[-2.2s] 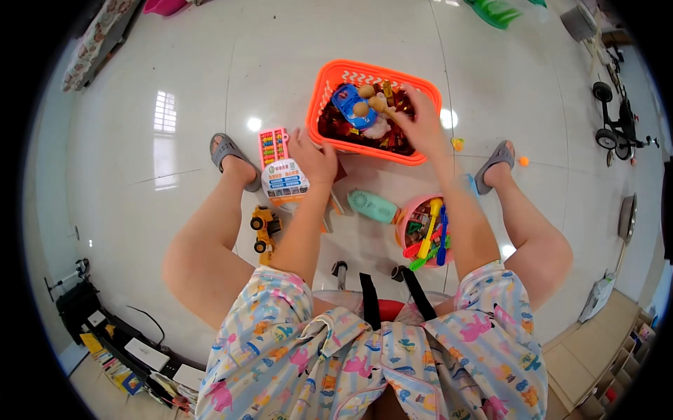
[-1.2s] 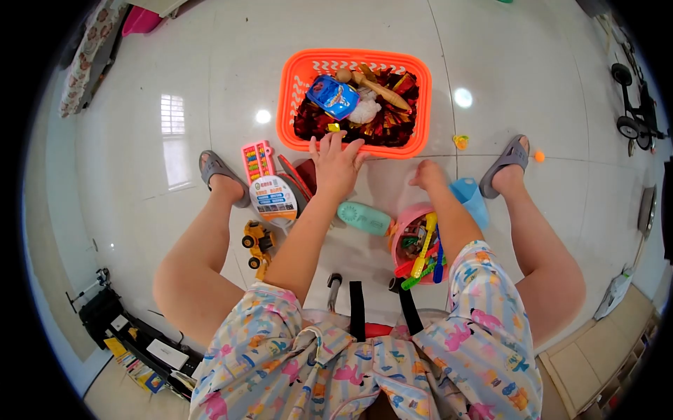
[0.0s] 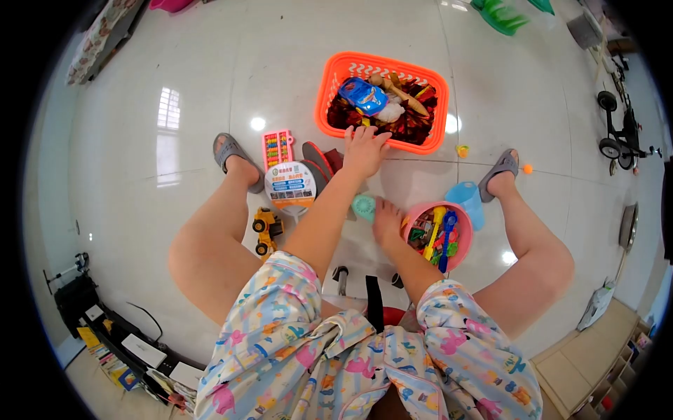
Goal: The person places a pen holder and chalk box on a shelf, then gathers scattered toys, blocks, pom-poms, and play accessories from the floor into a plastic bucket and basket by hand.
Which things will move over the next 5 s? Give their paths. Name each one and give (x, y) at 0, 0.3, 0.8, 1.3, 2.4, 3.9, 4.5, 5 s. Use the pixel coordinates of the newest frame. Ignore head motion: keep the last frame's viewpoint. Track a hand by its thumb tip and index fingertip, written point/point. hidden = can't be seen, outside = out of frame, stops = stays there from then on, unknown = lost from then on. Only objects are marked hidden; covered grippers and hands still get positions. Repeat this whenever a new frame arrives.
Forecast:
mint green case: (370, 209) (366, 203) (383, 178) (398, 99) stops
table tennis paddle: (318, 161) (318, 161) (316, 171) (312, 158) (361, 119) (321, 111) (321, 111) hidden
table tennis paddle: (318, 181) (318, 181) (318, 181) (318, 181) (318, 181) (357, 172) (368, 115) (368, 115)
round printed hand fan: (290, 187) (290, 187) (290, 187) (290, 187) (290, 187) (298, 181) (306, 183) (309, 180)
left hand: (388, 146)/(388, 135) (370, 132)/(373, 124) (338, 149)/(309, 138) (325, 156)/(318, 144) (314, 138)/(310, 136) (293, 175)/(267, 163) (297, 176)/(276, 173) (294, 159)/(284, 168)
right hand: (375, 223)/(377, 203) (372, 220)/(382, 200) (376, 203)/(390, 181) (397, 152)/(398, 139) (397, 125)/(394, 114) (375, 206)/(383, 198) (370, 170)/(368, 159) (318, 213)/(320, 212)

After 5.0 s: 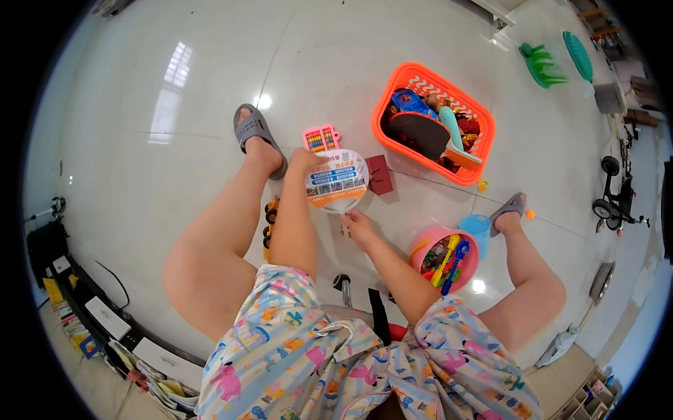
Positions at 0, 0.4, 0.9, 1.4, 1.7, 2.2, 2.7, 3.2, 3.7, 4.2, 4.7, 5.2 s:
round printed hand fan: (336, 181) (431, 129) stops
pink toy abacus: (321, 141) (326, 157) (316, 148) (418, 121) (423, 142) stops
yellow toy loader: (271, 225) (271, 225) (271, 225) (271, 225) (271, 225) (285, 222) (340, 216) (393, 120) (441, 87) (442, 100) (433, 92) (433, 92)
dark red box: (380, 174) (380, 174) (380, 174) (380, 174) (380, 174) (380, 174) (379, 174) (481, 168) (474, 128) stops
light blue plastic holder: (475, 233) (475, 233) (475, 233) (475, 233) (475, 233) (475, 233) (475, 233) (475, 233) (475, 233) (475, 233) (473, 222) (546, 178)
left hand: (330, 155)/(313, 161) (326, 143)/(299, 144) (339, 166)/(303, 163) (459, 186)/(427, 144) (396, 183)/(389, 164) (286, 211)/(282, 207) (335, 187)/(336, 185) (356, 101)/(361, 89) (420, 80)/(414, 72) (435, 109)/(433, 92) (472, 179)/(480, 169) (441, 184)/(437, 171)
right hand: (341, 217)/(341, 216) (456, 168)/(458, 165) (429, 199)/(433, 188) (439, 159)/(441, 141) (454, 155)/(460, 140) (379, 226)/(379, 222) (377, 189)/(393, 174) (478, 194)/(497, 183) (484, 164)/(492, 152) (498, 216)/(504, 209) (478, 233)/(488, 216) (537, 202)/(542, 203)

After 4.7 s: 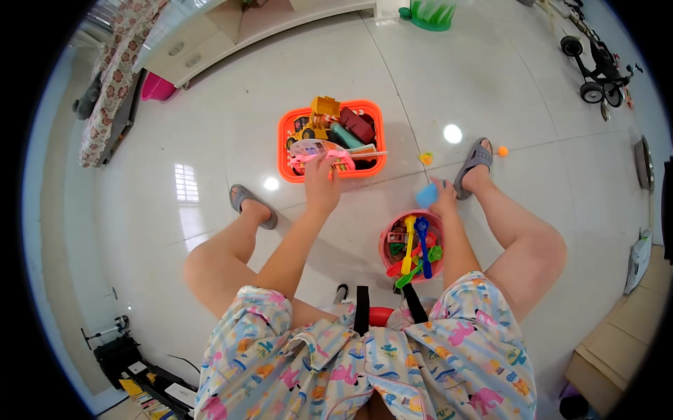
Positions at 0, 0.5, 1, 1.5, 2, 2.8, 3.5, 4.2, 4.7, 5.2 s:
pink bucket of toys: (412, 245) (412, 245) (412, 245) (412, 245) (412, 245) (412, 245) (412, 245) (414, 230) (417, 201) (417, 201)
light blue plastic holder: (428, 196) (415, 115) (329, 113) (346, 139) (341, 126) (345, 133) stops
small yellow toy: (426, 159) (426, 159) (426, 159) (426, 159) (426, 159) (426, 159) (423, 177) hidden hidden hidden
orange ping-pong ball: (503, 151) (503, 151) (503, 151) (503, 151) (503, 151) (503, 151) (503, 151) (503, 151) (502, 148) (478, 147)
left hand: (335, 170)/(335, 158) (332, 187)/(325, 179) (326, 179)/(315, 172) (326, 178)/(317, 172) (325, 178)/(317, 170) (366, 203)/(361, 192) (385, 200)/(378, 190) (385, 218)/(383, 219) (405, 194)/(379, 183) (405, 195)/(377, 184)
right hand: (433, 204)/(434, 183) (411, 143)/(421, 140) (326, 137)/(334, 134) (346, 160)/(351, 161) (353, 145)/(360, 140) (422, 178)/(423, 167) (421, 176)/(426, 173) (423, 183)/(422, 181) (496, 150)/(501, 142) (479, 152)/(484, 138)

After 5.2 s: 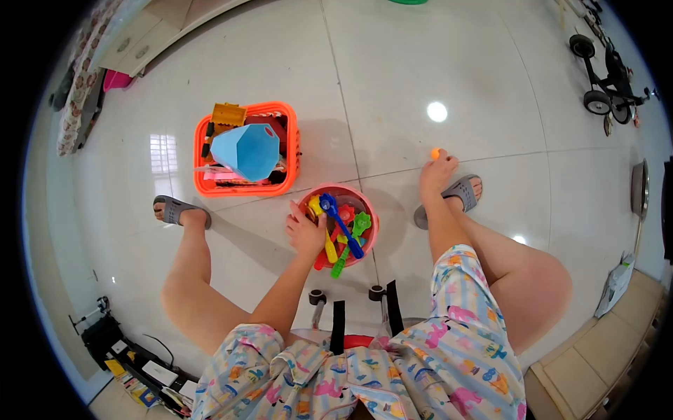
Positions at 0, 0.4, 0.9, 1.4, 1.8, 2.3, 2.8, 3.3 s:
orange plastic basket: (246, 150) (246, 150) (246, 150) (246, 150) (246, 150) (246, 151) (251, 173) (213, 142)
pink bucket of toys: (338, 224) (338, 223) (330, 227) (339, 223) (341, 197) (347, 174) (352, 181) (326, 84)
orange ping-pong ball: (435, 153) (400, 154) (339, 201) (356, 204) stops
left hand: (324, 217)/(290, 203) (324, 218)/(289, 203) (320, 222)/(293, 203) (300, 228)/(285, 222) (266, 207)/(261, 202) (272, 181)/(271, 181) (273, 213)/(265, 204) (232, 185)/(227, 177)
right hand: (432, 164)/(441, 147) (394, 169)/(390, 154) (332, 206)/(335, 192) (356, 251)/(358, 246) (356, 227)/(355, 231) (358, 205)/(357, 208) (363, 213)/(363, 212) (349, 122)/(346, 126)

